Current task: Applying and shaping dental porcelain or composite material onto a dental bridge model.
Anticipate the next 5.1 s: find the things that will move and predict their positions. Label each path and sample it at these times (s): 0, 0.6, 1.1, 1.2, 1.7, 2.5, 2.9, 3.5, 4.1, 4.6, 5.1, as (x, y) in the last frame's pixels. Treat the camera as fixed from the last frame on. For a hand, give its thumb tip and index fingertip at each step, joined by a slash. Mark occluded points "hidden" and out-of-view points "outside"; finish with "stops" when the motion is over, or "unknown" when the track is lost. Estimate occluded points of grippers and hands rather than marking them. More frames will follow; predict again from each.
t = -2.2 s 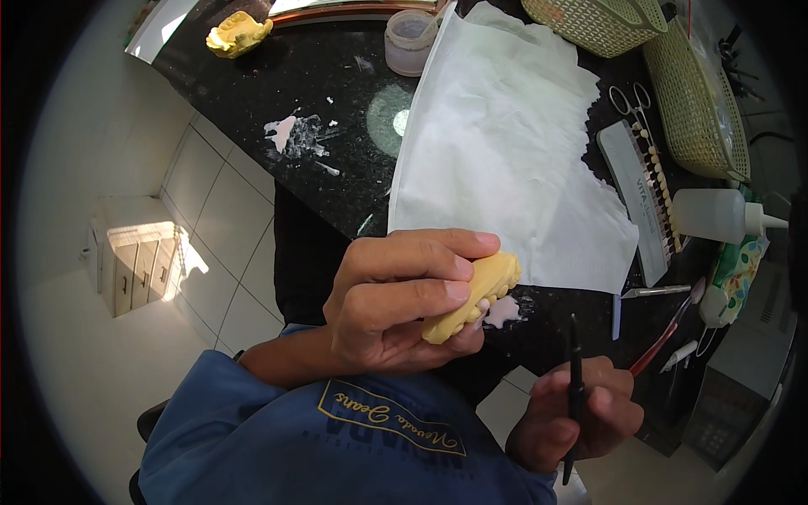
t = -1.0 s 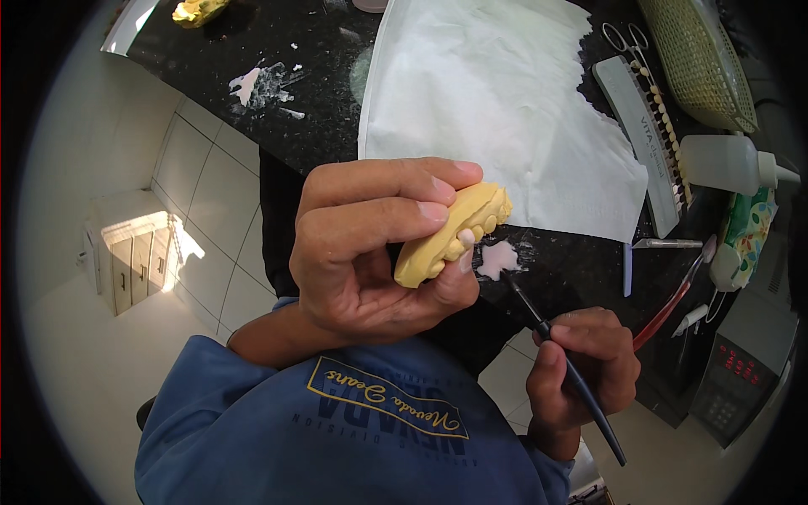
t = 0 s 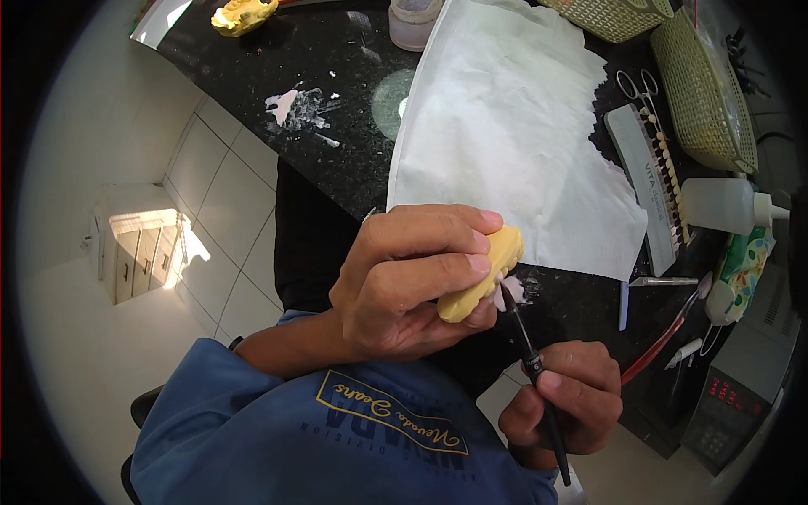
yellow dental model: (490, 274) (490, 276) (490, 277) (491, 277) (491, 275) (489, 278) (491, 275) (466, 257) (438, 327) (432, 335) (434, 319)
black fine-tipped brush: (537, 379) (539, 382) (537, 382) (538, 381) (539, 381) (541, 380) (541, 380) (590, 378) (568, 387) stops
right hand: (499, 380)/(541, 380) (517, 393)/(553, 382) (518, 391)/(550, 378) (519, 391)/(551, 377) (502, 382)/(540, 378) (519, 393)/(558, 381) (521, 393)/(556, 378) (564, 364)/(587, 343) (541, 363)/(559, 350) stops

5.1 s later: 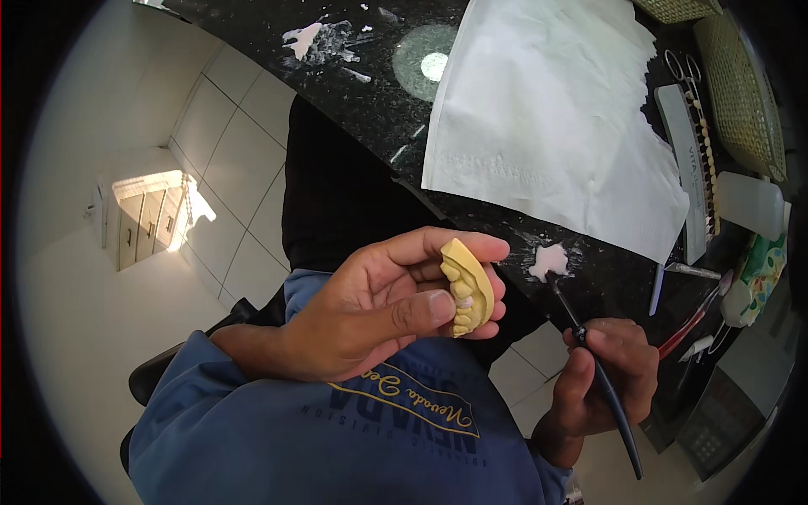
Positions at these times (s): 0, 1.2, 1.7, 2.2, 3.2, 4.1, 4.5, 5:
black fine-tipped brush: (601, 374) (541, 383) stops
left hand: (457, 297)/(495, 244) (466, 310)/(490, 259) (468, 308)/(488, 259) (468, 308)/(483, 262) unknown
right hand: (572, 344)/(597, 332) (526, 398)/(549, 380) (531, 396)/(552, 378) (529, 396)/(547, 382) (529, 395)/(547, 381) (530, 396)/(548, 383) (532, 398)/(552, 382) (529, 399)/(557, 381)

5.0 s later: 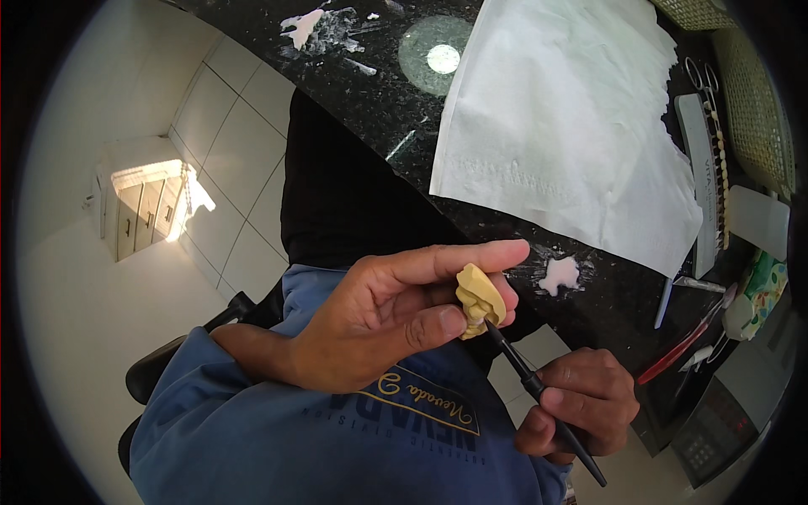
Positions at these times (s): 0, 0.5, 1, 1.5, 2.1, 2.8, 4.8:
yellow dental model: (480, 299) (412, 272) (304, 174) (366, 136) (388, 146) (395, 169) (397, 169)
black fine-tipped brush: (543, 396) (638, 307) (593, 266) (697, 224) (641, 199) (631, 231) (742, 368)
white tissue with torn edge: (567, 131) (567, 131) (586, 91) (526, 8) (523, 5) (534, 2) (677, 114)
left hand: (468, 317)/(503, 246) (393, 282)/(439, 214) (319, 199)/(290, 135) (402, 162)/(334, 92) (438, 182)/(386, 79) (444, 202)/(399, 96) (424, 198)/(355, 141)
right hand: (527, 412)/(556, 396) (534, 272)/(583, 202) (515, 231)/(529, 207) (489, 184)/(514, 113) (434, 210)/(424, 109) (444, 212)/(428, 133) (779, 225)/(762, 209)

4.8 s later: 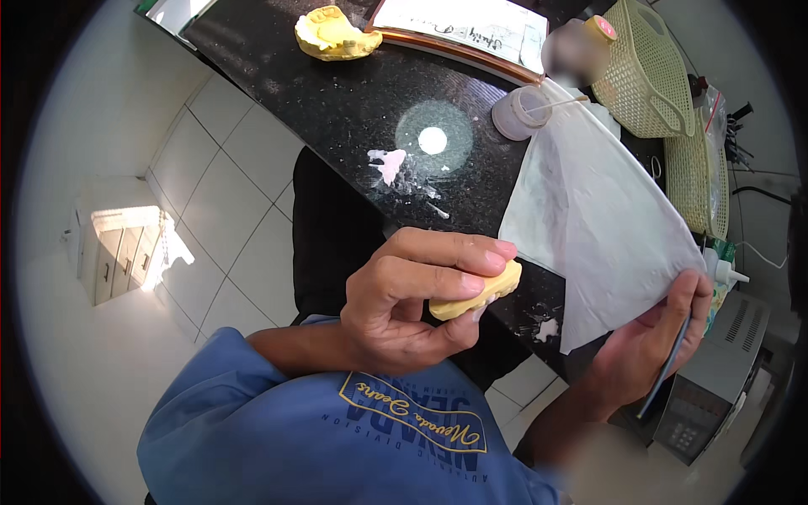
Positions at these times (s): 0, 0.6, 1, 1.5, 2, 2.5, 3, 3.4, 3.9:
yellow dental model: (480, 292) (456, 327) (492, 316) (495, 342) (486, 341) (503, 322) (517, 313) (522, 314) (521, 325)
black fine-tipped brush: (669, 360) (675, 286) (625, 276) (630, 376) (600, 383) (583, 386) stops
white tissue with torn edge: (619, 227) (658, 155) (603, 186) (612, 206) stops
left hand: (484, 301)/(471, 284) (449, 339)/(455, 297) (478, 323)/(496, 282) (485, 352)/(509, 297) (482, 351)/(485, 306) (493, 335)/(492, 303) (508, 323)/(519, 303) (512, 321)/(527, 304) (518, 330)/(522, 315)
right hand: (688, 277)/(676, 269) (664, 239)/(669, 235) (588, 262)/(605, 236) (629, 370)/(648, 334) (587, 371)/(598, 359) (563, 375)/(579, 366) (568, 377)/(584, 368) (562, 378)/(581, 368) (574, 406)/(593, 391)

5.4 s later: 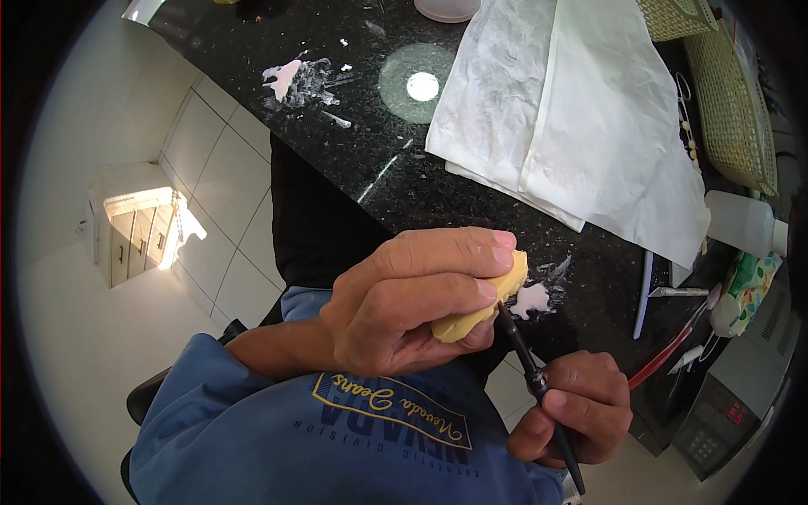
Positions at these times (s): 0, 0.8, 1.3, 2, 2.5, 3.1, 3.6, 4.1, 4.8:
yellow dental model: (487, 300) (473, 285) (486, 293) (478, 289) (471, 267) (469, 270) (471, 273) stops
black fine-tipped brush: (543, 395) (741, 360) hidden (613, 268) (577, 384) (551, 386) (549, 388) stops
left hand: (503, 319)/(486, 280) (489, 293)/(473, 262) (501, 311)/(494, 273) (490, 292)/(477, 260) (479, 269)/(466, 245) (488, 279)/(461, 254) (487, 279)/(461, 255) (493, 278)/(468, 252) (496, 286)/(467, 254)
right hand: (526, 406)/(560, 397) (755, 363)/(753, 312) unknown

